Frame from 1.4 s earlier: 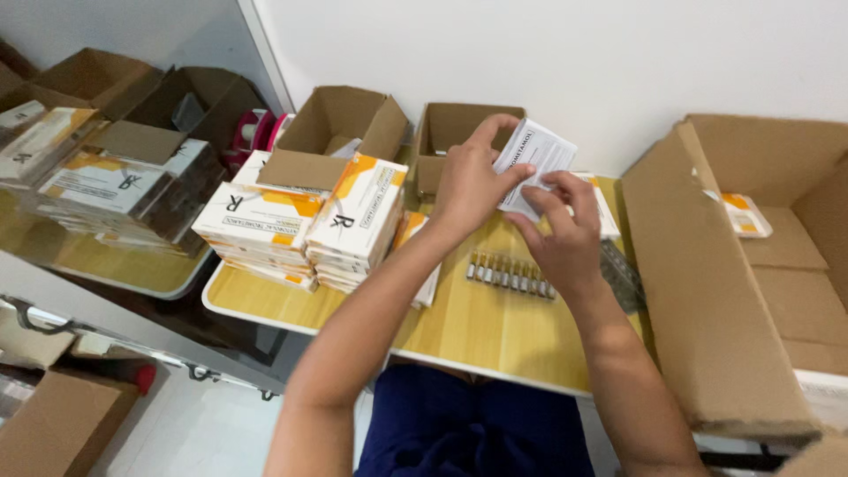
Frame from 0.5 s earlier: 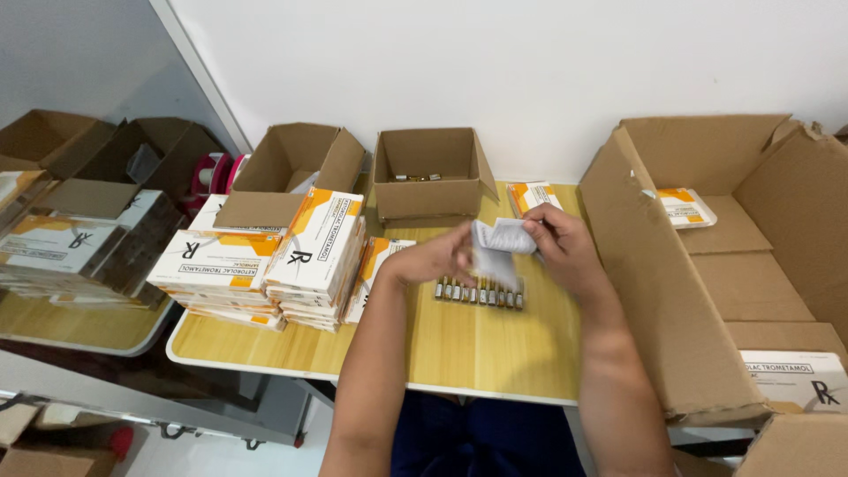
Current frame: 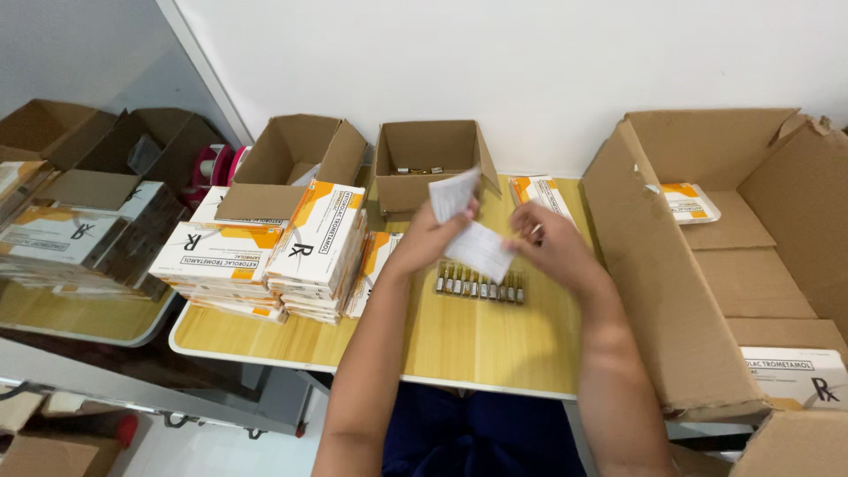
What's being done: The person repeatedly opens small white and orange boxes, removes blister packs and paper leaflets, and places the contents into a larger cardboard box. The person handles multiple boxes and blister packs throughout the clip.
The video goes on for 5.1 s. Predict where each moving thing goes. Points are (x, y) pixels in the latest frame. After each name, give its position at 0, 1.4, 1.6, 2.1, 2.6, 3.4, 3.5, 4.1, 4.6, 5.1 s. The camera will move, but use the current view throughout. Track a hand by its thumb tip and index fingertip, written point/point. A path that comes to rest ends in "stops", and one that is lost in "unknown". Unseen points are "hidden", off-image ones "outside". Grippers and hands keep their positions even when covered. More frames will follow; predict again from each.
folded white paper leaflet: (469, 228) (470, 242) (492, 234) (484, 247) (484, 256) (488, 264) (493, 263) (504, 277) stops
clear tray filled with ampoules: (480, 285) (492, 241) (510, 246) (513, 252) hidden hidden hidden (524, 272) stops
white and orange medicine box: (541, 200) (541, 200) (541, 200) (541, 200) (541, 200) (541, 200) (541, 200) (574, 152) (493, 151) (486, 213)
left hand: (473, 213)/(479, 199) (418, 212)/(435, 196) (449, 222)/(451, 208) (464, 236)/(451, 216) (469, 243)/(460, 220) (467, 238)/(463, 211) (467, 234)/(462, 208) (504, 215)/(490, 187) (519, 187)/(461, 115) (502, 254)/(472, 172)
right hand: (504, 248)/(514, 226) (506, 269)/(502, 228) (504, 272)/(502, 222) (502, 275)/(493, 224) (491, 285)/(484, 250) (482, 290)/(477, 250) (482, 286)/(477, 248) (544, 193)/(579, 172) (508, 227)/(536, 212) (518, 212)/(511, 217)

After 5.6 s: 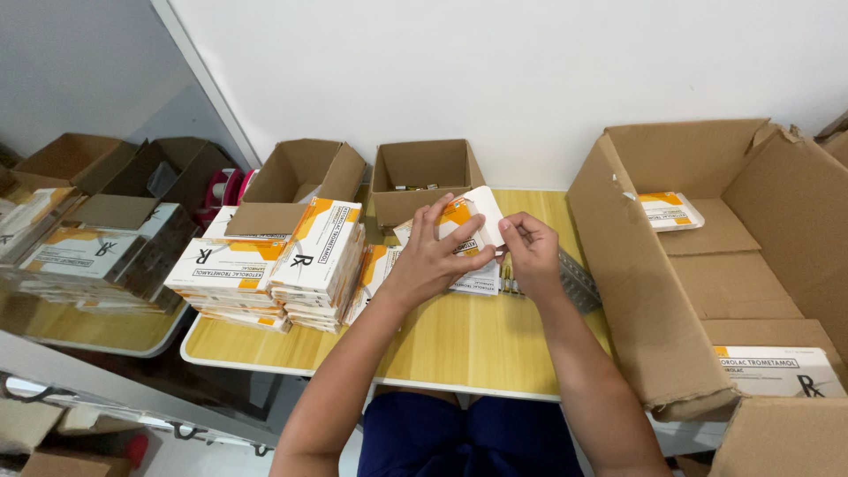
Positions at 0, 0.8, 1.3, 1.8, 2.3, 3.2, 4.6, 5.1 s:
folded white paper leaflet: (478, 278) (478, 278) (466, 268) (481, 278) (479, 289) (477, 302) hidden hidden
white and orange medicine box: (464, 225) (455, 247) (441, 328) (438, 348) (424, 336) (429, 319) (450, 307) (492, 232)
left hand: (470, 255)/(488, 251) (469, 266)/(481, 264) (476, 333)/(493, 315) (470, 344)/(483, 318) (452, 339)/(477, 316) (428, 344)/(474, 276) (460, 328)/(466, 258) (526, 254)/(469, 195)
right hand: (503, 223)/(497, 231) (481, 244)/(470, 252) (484, 298)/(464, 267) (500, 299)/(479, 277) (499, 310)/(475, 291) (502, 321)/(469, 302) (476, 281)/(471, 273) (515, 224)/(513, 213)

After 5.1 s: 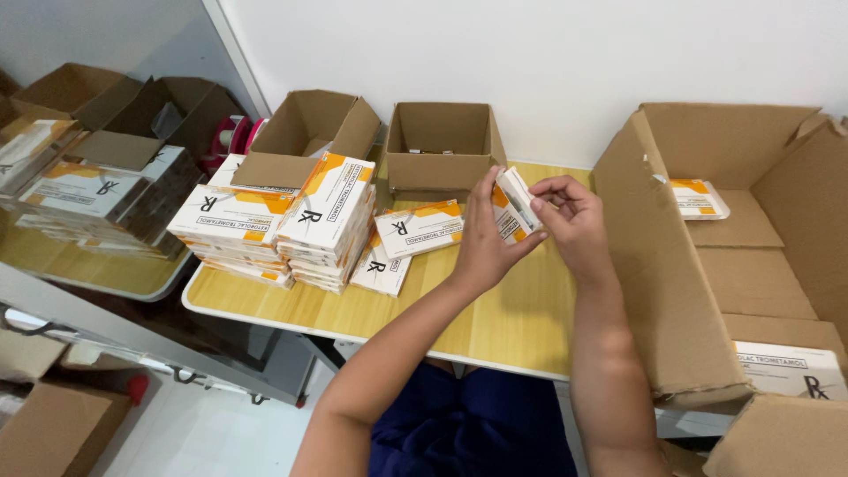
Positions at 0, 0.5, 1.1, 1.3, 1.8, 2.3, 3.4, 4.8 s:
white and orange medicine box: (511, 209) (512, 211) (519, 211) (520, 211) (526, 211) (514, 217) (400, 237) (387, 252)
white and orange medicine box: (420, 228) (420, 228) (420, 228) (420, 228) (420, 228) (411, 229) (373, 226) hidden
left hand: (545, 235)/(492, 167) (541, 225)/(496, 180) (547, 226)/(498, 175) (549, 222)/(497, 173) (553, 232)/(503, 179) (434, 258)/(428, 208) (402, 272)/(401, 242) (475, 260)/(472, 218)
right hand: (536, 203)/(536, 191) (529, 198)/(525, 190) (527, 204)/(529, 196) (529, 204)/(531, 199) (528, 208)/(530, 192) (552, 187)/(555, 178) (434, 228)/(434, 219) (501, 130)/(503, 124)

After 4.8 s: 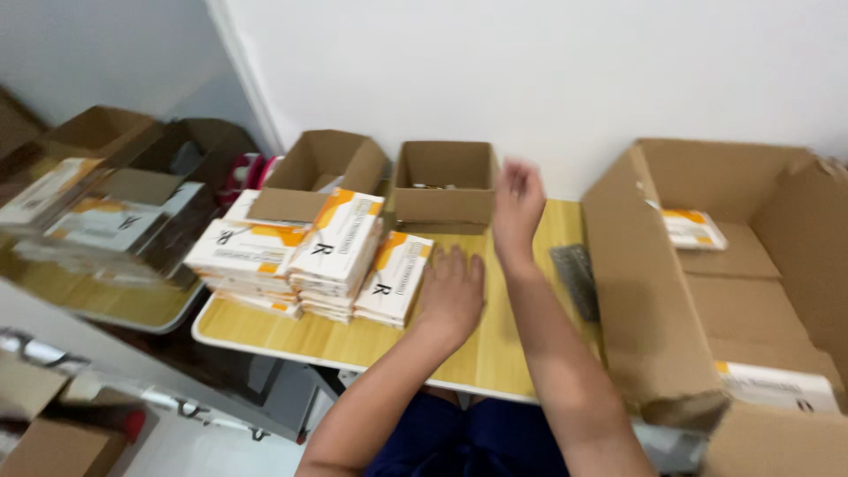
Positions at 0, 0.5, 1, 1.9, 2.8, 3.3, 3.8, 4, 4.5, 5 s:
bunch of white and orange medicine boxes: (692, 231) (692, 231) (698, 205) (548, 231) (553, 213) stops
stack of clear plastic trays: (575, 280) (575, 280) (575, 280) (575, 280) (573, 271) (520, 258) (522, 224) (523, 225) (527, 227) (549, 242)
left hand: (481, 287)/(477, 246) (711, 317)/(721, 292) (712, 315)/(720, 291) (535, 251)/(512, 220) (524, 249)/(518, 223) (509, 224)/(521, 219) (528, 227)/(525, 202) (531, 230)/(529, 204) (531, 234)/(527, 206) (481, 211)/(484, 194)
right hand: (504, 164)/(505, 159) (723, 207)/(725, 209) (666, 204)/(662, 211) (550, 220)/(555, 231) (563, 227)/(567, 222) (533, 229)/(541, 217) (535, 216)/(531, 219) (540, 215)/(535, 220) (544, 217)/(545, 224) (603, 213)/(601, 222)

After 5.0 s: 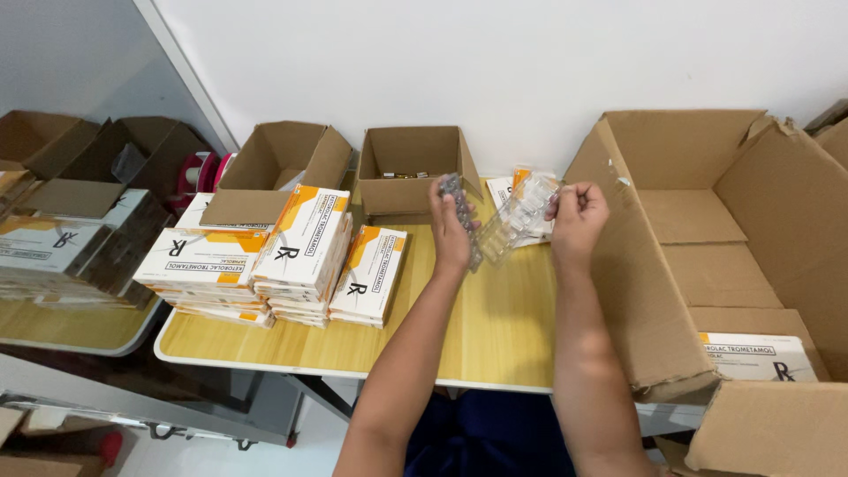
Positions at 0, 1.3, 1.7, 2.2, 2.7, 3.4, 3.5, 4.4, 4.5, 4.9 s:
clear plastic ampoule tray: (460, 216) (432, 235) (470, 279) (470, 279) (470, 279) (470, 279) (470, 279) (470, 279) (470, 279) (479, 288)
small amber glass ampoule: hidden hidden hidden hidden hidden hidden (415, 126) (437, 277) stops
small amber glass ampoule: hidden hidden hidden hidden hidden (429, 150) (441, 192) (455, 199) (457, 213) (446, 276)
left hand: (447, 193)/(449, 174) (400, 210)/(404, 200) (396, 157)/(397, 153) (398, 158)/(393, 160) (400, 170)/(395, 172) (386, 113)/(384, 117) (395, 105)/(391, 120) (437, 191)/(443, 194) (439, 207)/(443, 206) (432, 300)/(426, 286)
right hand: (569, 184)/(567, 194) (446, 247)/(451, 243) (454, 220)/(458, 217) (425, 157)/(426, 156) (420, 179)/(421, 183) (427, 151)/(424, 146) (436, 190)/(430, 185) (462, 206)/(457, 195) (461, 212)/(456, 208) (443, 269)/(438, 271)

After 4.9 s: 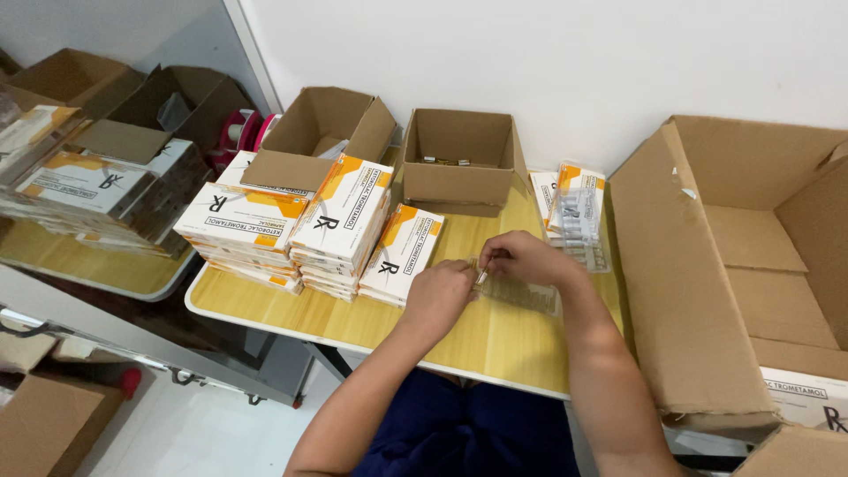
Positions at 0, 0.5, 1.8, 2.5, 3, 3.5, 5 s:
small amber glass ampoule: hidden hidden hidden hidden (532, 161) (496, 272) (490, 276)
small amber glass ampoule: hidden hidden hidden hidden hidden (509, 206) (498, 271)
left hand: (474, 298)/(469, 283) (469, 293)/(466, 290) (456, 164)/(450, 161) (462, 163)/(455, 162) (459, 135)/(459, 137) (510, 182)/(511, 179) (488, 276)/(485, 251)
right hand: (487, 268)/(482, 269) (483, 276)/(482, 266) (470, 167)/(472, 164) (467, 140)/(469, 135) (544, 163)/(543, 160) (502, 259)/(499, 256) (497, 275)/(501, 262)

